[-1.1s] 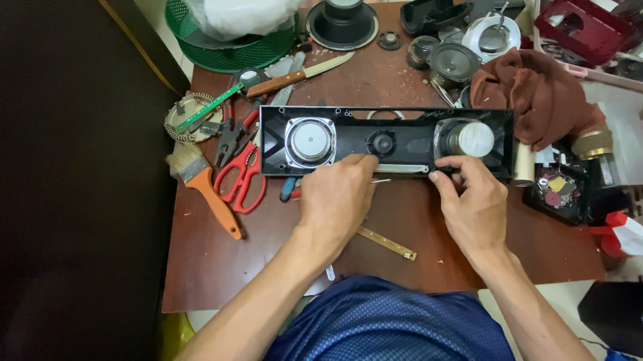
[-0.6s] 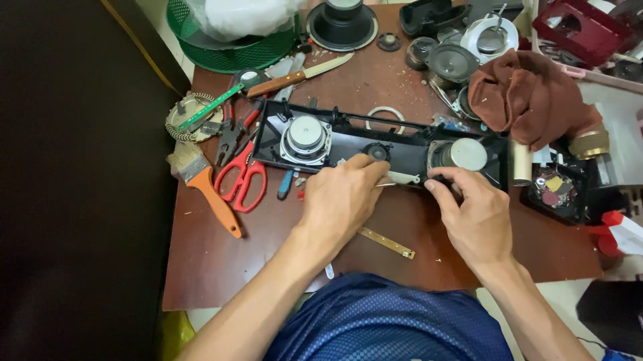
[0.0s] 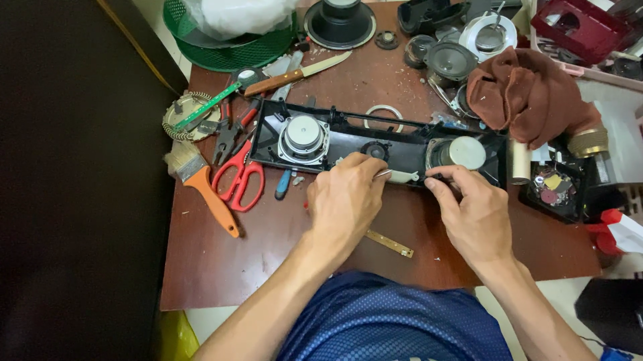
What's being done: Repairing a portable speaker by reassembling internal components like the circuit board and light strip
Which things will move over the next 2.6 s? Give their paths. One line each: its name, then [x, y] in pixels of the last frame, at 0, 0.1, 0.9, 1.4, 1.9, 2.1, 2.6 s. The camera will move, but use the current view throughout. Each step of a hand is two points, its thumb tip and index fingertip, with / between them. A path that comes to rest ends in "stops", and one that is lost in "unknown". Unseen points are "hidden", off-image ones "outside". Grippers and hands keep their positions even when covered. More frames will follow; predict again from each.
left hand: [383, 176]/[385, 170] [382, 177]/[383, 173] [382, 181]/[381, 180] [380, 186]/[392, 182] [381, 189]/[392, 181] [381, 191]/[395, 180] [337, 175]/[338, 159]
right hand: [431, 181]/[428, 172] [431, 181]/[428, 173] [428, 186]/[426, 180] [427, 185]/[427, 178] [426, 184]/[425, 181] [427, 185]/[427, 178] [395, 174]/[391, 164]

